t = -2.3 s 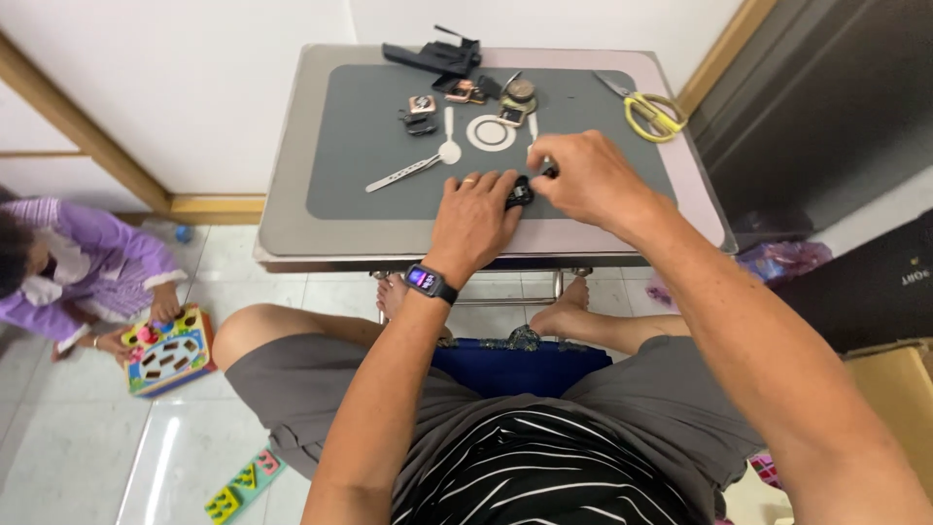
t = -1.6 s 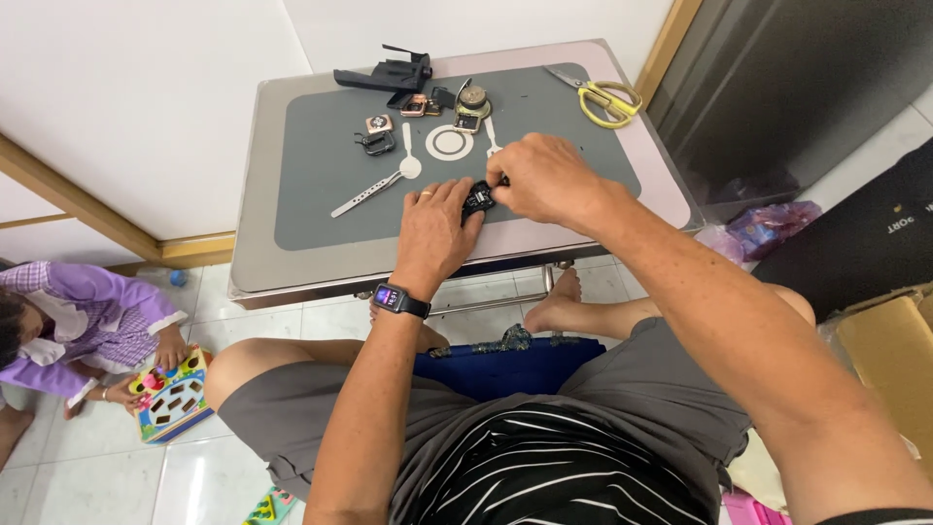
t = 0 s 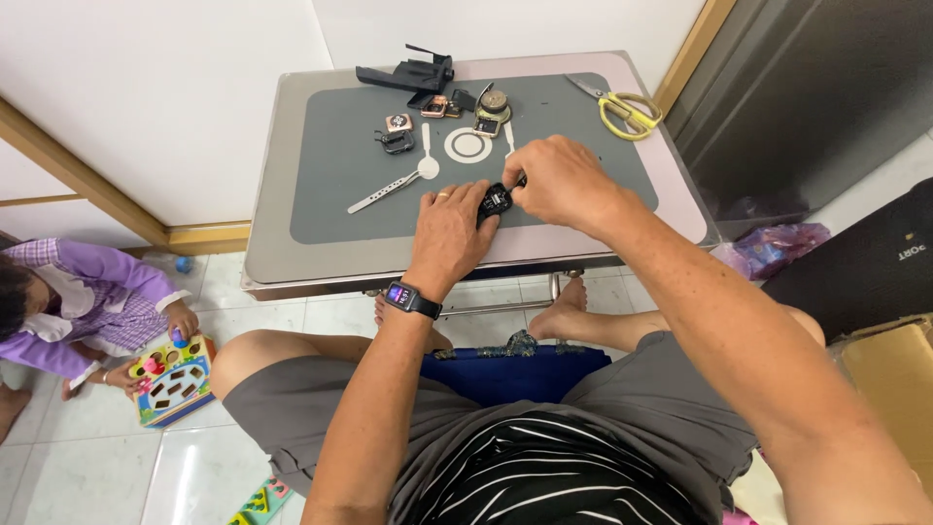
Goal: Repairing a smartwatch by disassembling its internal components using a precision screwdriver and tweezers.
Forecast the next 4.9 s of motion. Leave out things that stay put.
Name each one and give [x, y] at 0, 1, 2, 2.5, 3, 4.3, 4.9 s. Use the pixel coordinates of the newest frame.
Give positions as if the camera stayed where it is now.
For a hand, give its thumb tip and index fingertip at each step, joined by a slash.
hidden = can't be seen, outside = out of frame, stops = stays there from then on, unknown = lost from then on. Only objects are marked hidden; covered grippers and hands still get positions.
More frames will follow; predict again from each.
left hand: [496, 223]/[487, 187] [507, 454]/[485, 419] [498, 219]/[508, 179] stops
right hand: [519, 186]/[520, 192] [531, 187]/[543, 201] [523, 186]/[522, 199] [518, 176]/[518, 165] [513, 174]/[503, 151] [515, 181]/[490, 154] [515, 176]/[499, 155]

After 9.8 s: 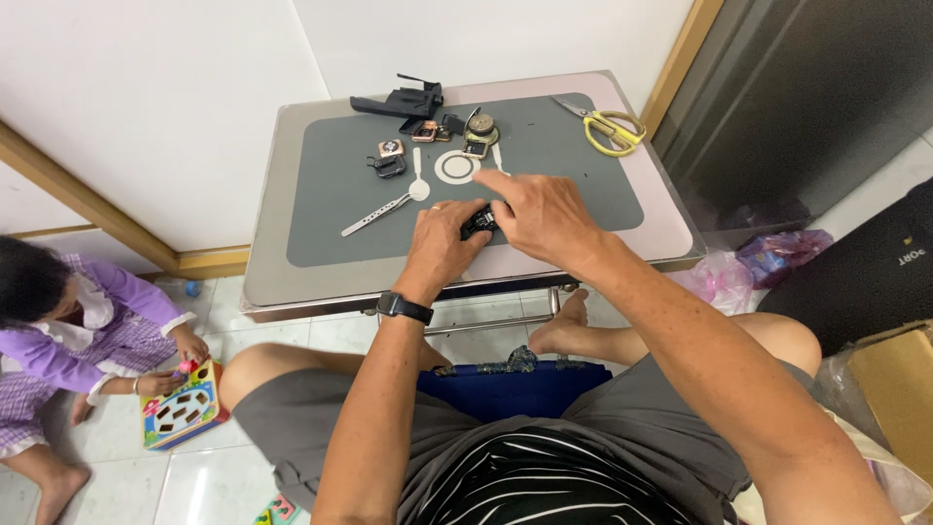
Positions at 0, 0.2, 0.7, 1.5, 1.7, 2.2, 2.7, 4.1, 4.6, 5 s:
black precision screwdriver: hidden hidden [504, 203] [500, 204] [499, 205] [502, 201] [505, 197] [533, 203] stops
right hand: [499, 207]/[477, 179] [498, 201]/[484, 188] [499, 209]/[474, 179] [488, 220]/[480, 223] [489, 203]/[488, 214] [495, 205]/[486, 188] [503, 204]/[491, 186] [509, 206]/[499, 176] stops

